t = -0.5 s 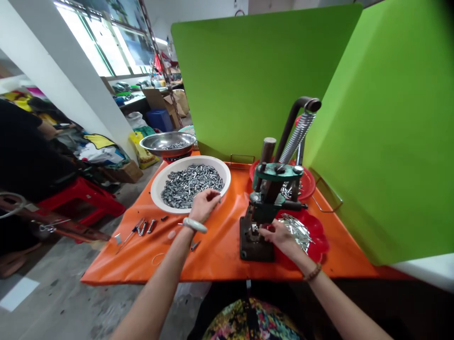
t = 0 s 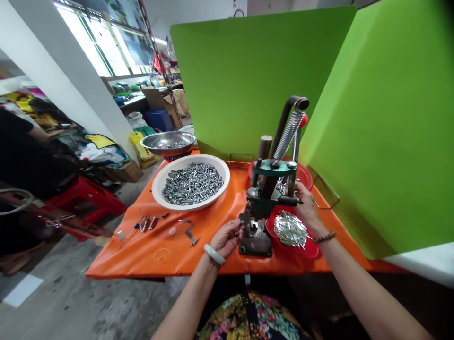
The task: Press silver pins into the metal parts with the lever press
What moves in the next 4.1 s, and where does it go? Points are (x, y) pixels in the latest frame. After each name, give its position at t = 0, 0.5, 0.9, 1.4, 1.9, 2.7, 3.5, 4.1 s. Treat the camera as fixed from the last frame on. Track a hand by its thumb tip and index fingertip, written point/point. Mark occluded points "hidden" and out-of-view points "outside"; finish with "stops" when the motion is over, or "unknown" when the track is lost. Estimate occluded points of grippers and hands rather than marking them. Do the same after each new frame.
press lever with red knob: (296, 154) (296, 154) (296, 154) (296, 154) (297, 151) (304, 250) (324, 223) (295, 153)
small metal part: (240, 225) (253, 231) (257, 231) (259, 227) (256, 224) (256, 225) (255, 225) (256, 233)
left hand: (241, 223)/(241, 223) (252, 230)/(254, 230) (257, 232)/(257, 237) (261, 231)/(257, 232) (257, 224)/(256, 223) (257, 225)/(255, 227) (256, 227)/(254, 226) (260, 234)/(255, 238)
right hand: (286, 195)/(284, 193) (257, 231)/(255, 226) (259, 233)/(260, 231) (269, 223)/(265, 224) (313, 103)/(288, 116) outside/(311, 333) (411, 266)/(360, 242) (306, 177)/(302, 178)

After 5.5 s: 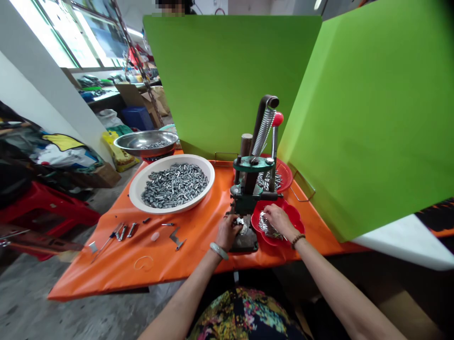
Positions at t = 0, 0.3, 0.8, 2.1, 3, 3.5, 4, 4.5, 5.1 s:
press lever with red knob: (274, 151) (274, 151) (274, 151) (276, 150) (285, 228) (276, 241) (268, 231) (299, 232) (274, 153)
silver pin: hidden (264, 214) (244, 219) hidden hidden hidden hidden hidden hidden
right hand: (267, 213)/(266, 215) (268, 214)/(266, 216) (245, 216)/(246, 215) (289, 120)/(275, 127) (271, 315)/(283, 315) (248, 296)/(250, 298) (242, 266)/(244, 265) (333, 290)/(302, 279) (287, 141)/(283, 133)

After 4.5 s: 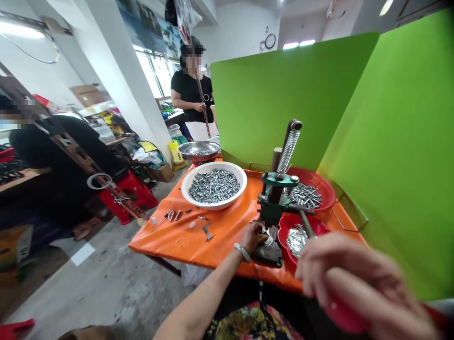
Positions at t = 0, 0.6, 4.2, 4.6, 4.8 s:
press lever with red knob: (309, 232) (306, 165) stops
small metal part: hidden hidden (227, 199) (256, 232) (257, 233)
left hand: (266, 237)/(264, 230) (264, 238)/(264, 229) (228, 197)/(225, 201) (257, 228)/(249, 234) (257, 227)/(256, 237)
right hand: (326, 275)/(300, 260) (319, 156)/(317, 148) unknown

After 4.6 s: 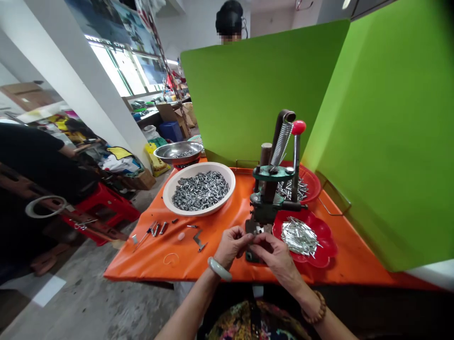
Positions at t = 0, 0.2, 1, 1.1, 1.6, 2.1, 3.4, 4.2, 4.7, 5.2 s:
press lever with red knob: (296, 161) (296, 161) (296, 161) (296, 161) (296, 161) (296, 161) (296, 161) (296, 161) (299, 161) (302, 222)
small metal part: (252, 237) (253, 238) (259, 244) (259, 243) (258, 230) (260, 229) (261, 229) (261, 227) (262, 229) hidden
silver pin: hidden hidden hidden hidden hidden (284, 225) (265, 228) hidden hidden hidden
left hand: (253, 233)/(245, 240) (253, 232)/(252, 242) (264, 251)/(259, 247) (264, 251)/(258, 247) (259, 242)/(256, 229) (260, 235)/(260, 226) (259, 236)/(260, 226) (261, 230)/(261, 231) (262, 230)/(261, 232) unknown
right hand: (253, 245)/(256, 244) (257, 249)/(259, 246) (262, 245)/(260, 243) (261, 245)/(260, 243) (264, 233)/(262, 233) (284, 225)/(282, 227) (265, 226)/(266, 228) (264, 224)/(268, 226) (320, 91)/(296, 119) (284, 264)/(308, 307)

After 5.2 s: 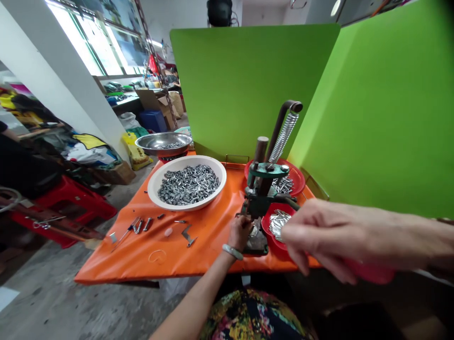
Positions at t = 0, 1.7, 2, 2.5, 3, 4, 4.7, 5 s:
press lever with red knob: (302, 212) (304, 157) (289, 156) stops
small metal part: hidden hidden hidden (237, 219) (242, 228) (250, 223) stops
right hand: (292, 250)/(309, 289) (332, 114)/(321, 98) (304, 132)/(294, 130) (250, 226)/(251, 223) (282, 189)/(283, 183) (255, 226)/(253, 225) (280, 220)/(279, 222) (279, 221)/(278, 222)

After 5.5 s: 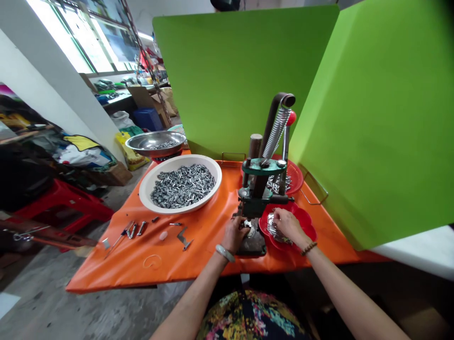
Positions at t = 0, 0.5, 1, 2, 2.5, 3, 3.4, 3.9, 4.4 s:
press lever with red knob: (285, 151) (285, 151) (285, 151) (285, 152) (299, 215) (289, 235) (286, 243) (281, 239) hidden
silver pin: (274, 218) (253, 221) (251, 223) hidden hidden hidden hidden hidden hidden
left hand: (247, 229)/(246, 221) (246, 229)/(246, 221) (245, 229)/(246, 221) (248, 225)/(248, 226) (248, 226)/(248, 224) (251, 230)/(247, 220) (251, 230)/(247, 220) (243, 225)/(242, 218) (202, 197)/(202, 196)
right hand: (279, 219)/(276, 220) (254, 219)/(254, 217) (251, 220)/(249, 218) (305, 90)/(282, 119) (297, 241)/(312, 287) unknown

